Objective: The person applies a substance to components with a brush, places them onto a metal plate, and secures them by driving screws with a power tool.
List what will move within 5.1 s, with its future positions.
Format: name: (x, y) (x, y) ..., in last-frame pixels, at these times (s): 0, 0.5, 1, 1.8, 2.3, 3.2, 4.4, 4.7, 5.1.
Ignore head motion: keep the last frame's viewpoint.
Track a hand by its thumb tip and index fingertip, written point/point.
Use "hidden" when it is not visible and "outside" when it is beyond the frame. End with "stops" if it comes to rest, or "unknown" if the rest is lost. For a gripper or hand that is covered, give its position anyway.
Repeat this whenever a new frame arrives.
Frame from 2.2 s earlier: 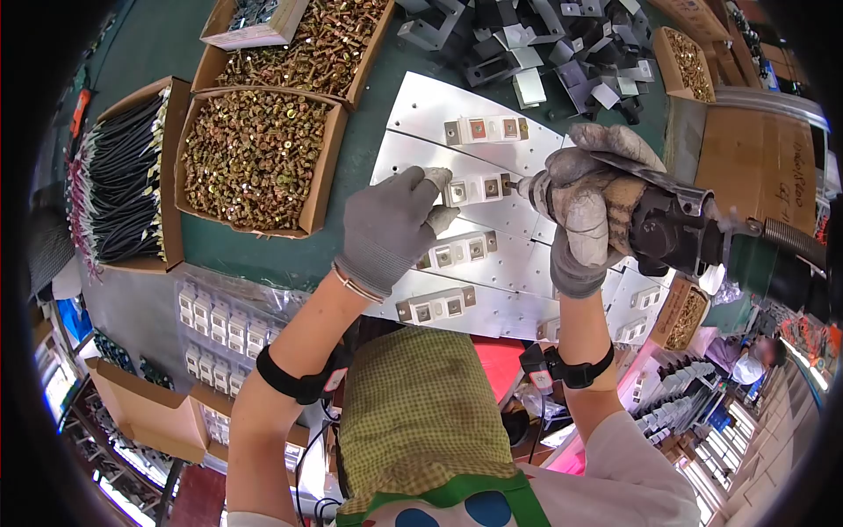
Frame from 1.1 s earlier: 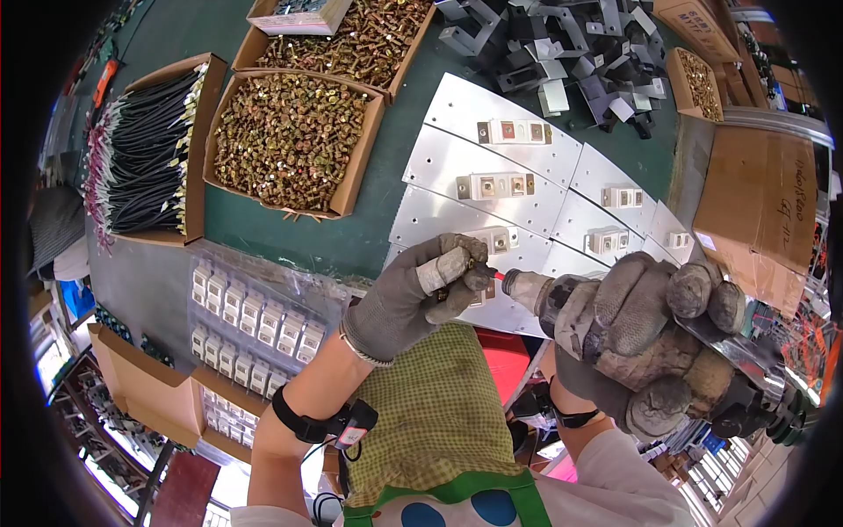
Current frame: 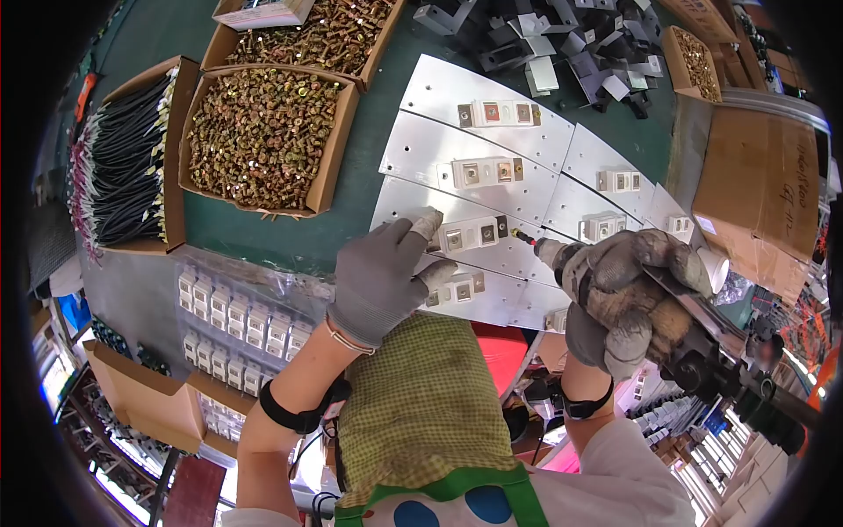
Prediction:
pneumatic screwdriver: (672, 323) (655, 312) (642, 318) (634, 314) (660, 436) (590, 473) (580, 399) stops
left hand: (441, 266)/(431, 220) (444, 257)/(440, 221) (448, 256)/(445, 222) (444, 257)/(444, 223) (415, 295)/(446, 272) (409, 307)/(435, 323) (425, 313)/(418, 279) stops
right hand: (622, 345)/(693, 251) (599, 320)/(651, 233) (570, 303)/(626, 227) (556, 294)/(618, 211) (654, 492)/(741, 385) (570, 514)/(664, 427) (518, 406)/(578, 338) (523, 384)/(574, 316) (522, 381)/(568, 308)

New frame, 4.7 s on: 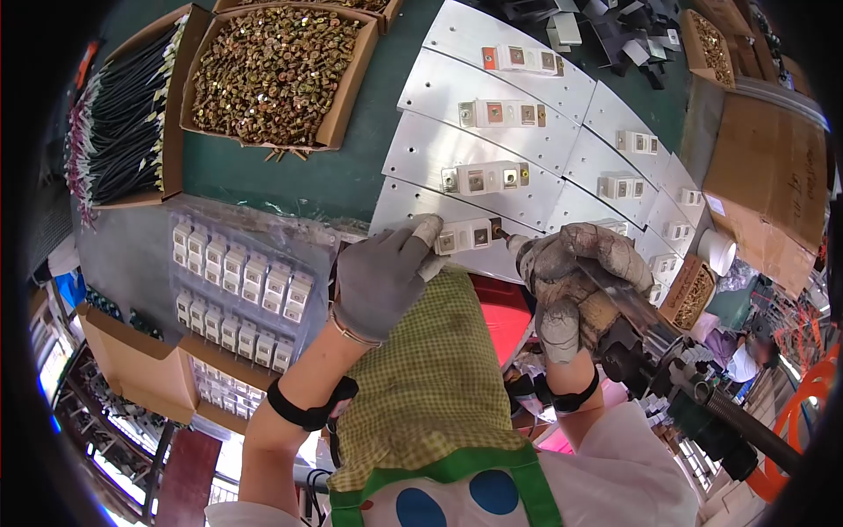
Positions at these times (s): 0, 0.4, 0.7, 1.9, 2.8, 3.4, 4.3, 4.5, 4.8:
pneumatic screwdriver: (622, 343) (621, 338) (635, 340) (544, 430) (546, 418) (527, 373) (462, 386) (471, 382) (555, 443)
left hand: (442, 259)/(437, 218) (443, 260)/(438, 219) (438, 259)/(429, 218) (377, 257)/(428, 266) (387, 249)/(418, 263) (317, 231)/(346, 215) (354, 195)/(375, 190) (359, 203)/(374, 202) (384, 222)/(426, 235)
right hand: (558, 325)/(611, 251) (556, 323)/(604, 244) (584, 350)/(648, 254) (510, 478)/(585, 379) (535, 486)/(613, 361) (473, 396)/(525, 287) (405, 359)/(439, 293) (435, 385)/(507, 310) (562, 519)/(707, 383)

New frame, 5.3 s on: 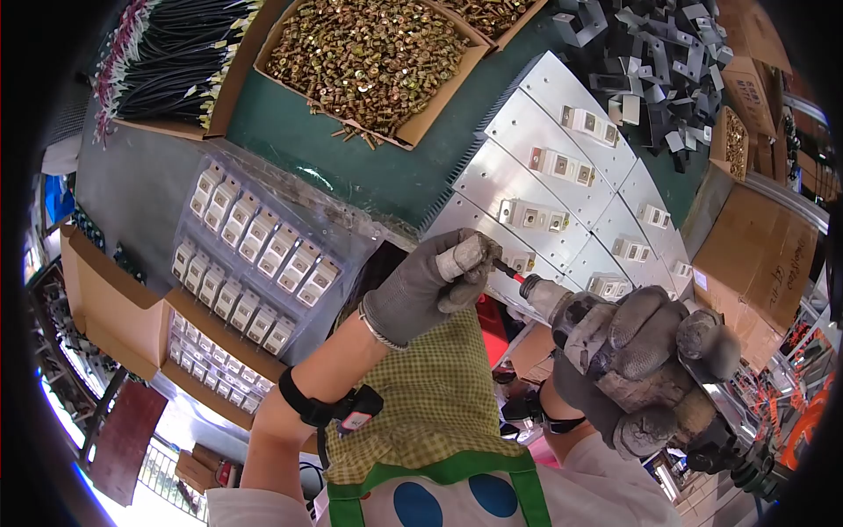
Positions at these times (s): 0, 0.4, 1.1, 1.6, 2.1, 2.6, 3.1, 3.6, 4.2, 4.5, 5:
pneumatic screwdriver: (659, 382) (645, 393) (648, 315) (628, 312) (669, 327) (694, 346) (696, 326) (732, 266) (712, 217) (699, 215) (691, 214)
handful of brass screws: hidden hidden hidden hidden hidden hidden hidden hidden (365, 29) (331, 22) (318, 36)
left hand: (468, 242)/(489, 256) (480, 247)/(498, 272) (420, 226)/(429, 240) (413, 222)/(427, 227) (456, 233)/(472, 235) (508, 227)/(523, 254) (521, 221)/(528, 253) (382, 67)/(374, 14) (362, 9)/(375, 6) (308, 7)/outside (293, 23)/(325, 8)
right hand: (647, 437)/(705, 334) (627, 434)/(692, 336) (585, 293)/(652, 228) (559, 288)/(624, 220) (641, 349)/(699, 248) (682, 384)/(741, 295) (687, 384)/(747, 288) (698, 264)/(741, 203) (657, 195)/(697, 143) (628, 207)/(676, 148) (625, 189)/(664, 131)

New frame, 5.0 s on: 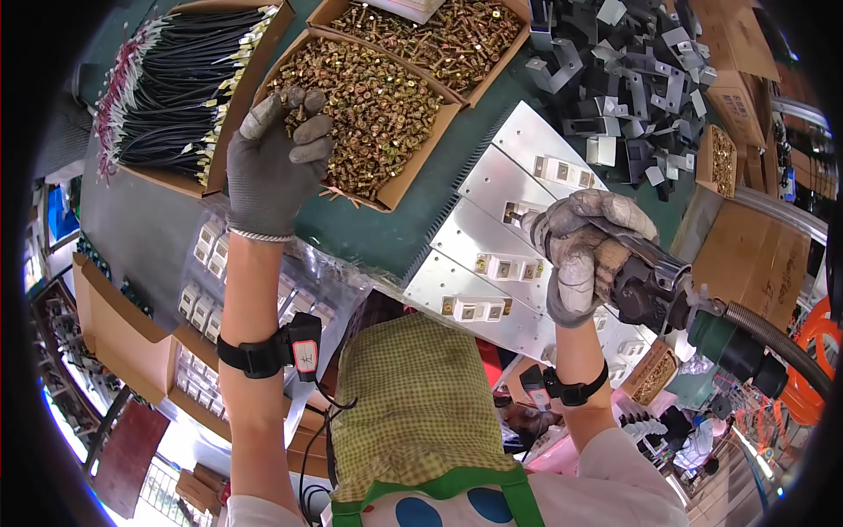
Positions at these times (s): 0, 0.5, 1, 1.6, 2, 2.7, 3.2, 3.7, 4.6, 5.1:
pneumatic screwdriver: (639, 283) (637, 278) (637, 278) (691, 321) (688, 292) (698, 212) (682, 194) (687, 194) (725, 387) (733, 360)
handful of brass screws: (295, 119) (291, 125) (418, 187) (511, 211) (513, 206) (485, 203) (475, 198) (472, 217) (605, 279) (638, 297)
left hand: (271, 106)/(298, 90) (268, 110)/(298, 87) (406, 178)/(425, 171) (493, 209)/(515, 227) (505, 195)/(515, 235) (496, 204)/(501, 208) (474, 192)/(490, 193) (474, 220)/(483, 214) (615, 301)/(609, 317) (639, 294)/(630, 287)
right hand: (570, 267)/(620, 198) (564, 260)/(621, 193) (560, 263)/(612, 189) (694, 384)/(731, 266) (687, 336)/(719, 225) (664, 215)/(691, 150) (617, 180)/(658, 128) (624, 178)/(661, 126) (720, 427)/(753, 366) (725, 369)/(751, 333)

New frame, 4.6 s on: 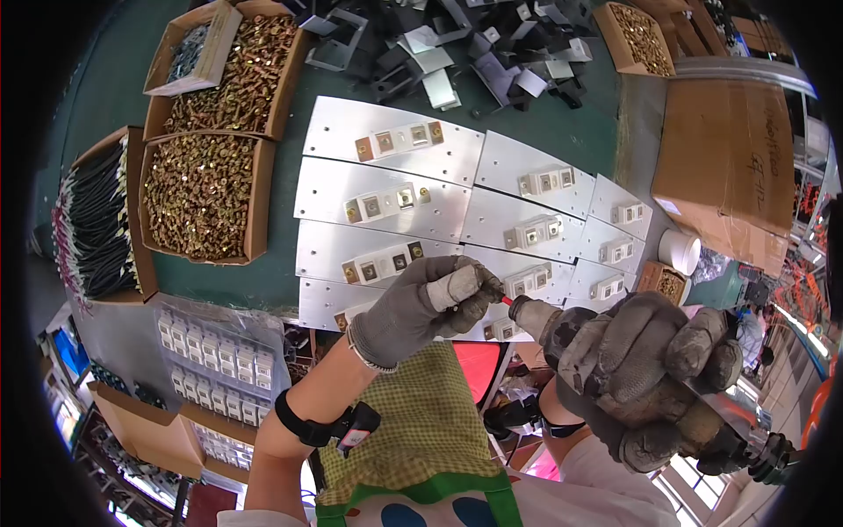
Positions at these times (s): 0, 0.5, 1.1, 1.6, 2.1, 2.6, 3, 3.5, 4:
pneumatic screwdriver: (659, 395) (714, 296) (700, 211) (693, 213) (688, 214) (689, 226) (688, 229) (688, 221) (695, 211)
handful of brass screws: (471, 243) (553, 241) hidden hidden hidden hidden hidden hidden hidden
left hand: (469, 272)/(488, 290) (546, 238)/(541, 231) (544, 197)/(538, 167) stops
right hand: (657, 463)/(719, 349) (701, 315)/(736, 243) (690, 225)/(684, 159) (656, 205)/(675, 159) (652, 203)/(655, 160) (632, 198)/(619, 165) (614, 193)/(598, 170) (644, 191)/(632, 154) (655, 196)/(666, 152)

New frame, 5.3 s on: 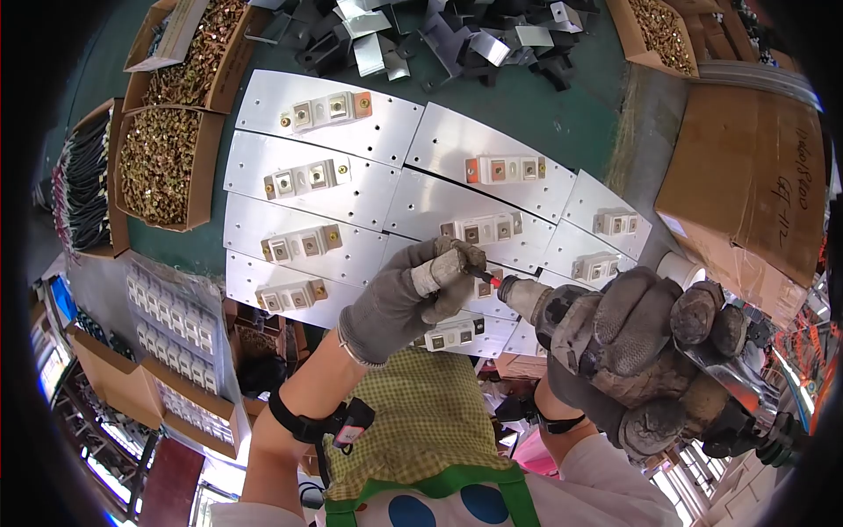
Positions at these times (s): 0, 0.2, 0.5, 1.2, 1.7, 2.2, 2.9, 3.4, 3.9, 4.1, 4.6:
pneumatic screwdriver: (659, 375) (660, 374) (654, 374) (657, 319) (653, 306) (657, 306) (653, 324) (601, 479) (567, 494) (565, 493) (571, 478)
left hand: (449, 253)/(474, 263) (466, 253)/(483, 278) (477, 260)/(492, 286) (460, 251)/(456, 210) (460, 250)/(457, 213) (462, 252)/(459, 220) (463, 257)/(456, 213) (414, 333)/(444, 321) (416, 344)/(440, 348) (419, 352)/(443, 358) (444, 348)/(465, 363)
right hand: (657, 435)/(726, 322) (642, 427)/(706, 315) (643, 437)/(699, 331) (649, 315)/(661, 240) (610, 309)/(655, 231) (605, 271)/(613, 204) (574, 294)/(647, 228) (601, 518)/(670, 452) (577, 520)/(597, 475) (551, 522)/(609, 474) (554, 511)/(626, 455)

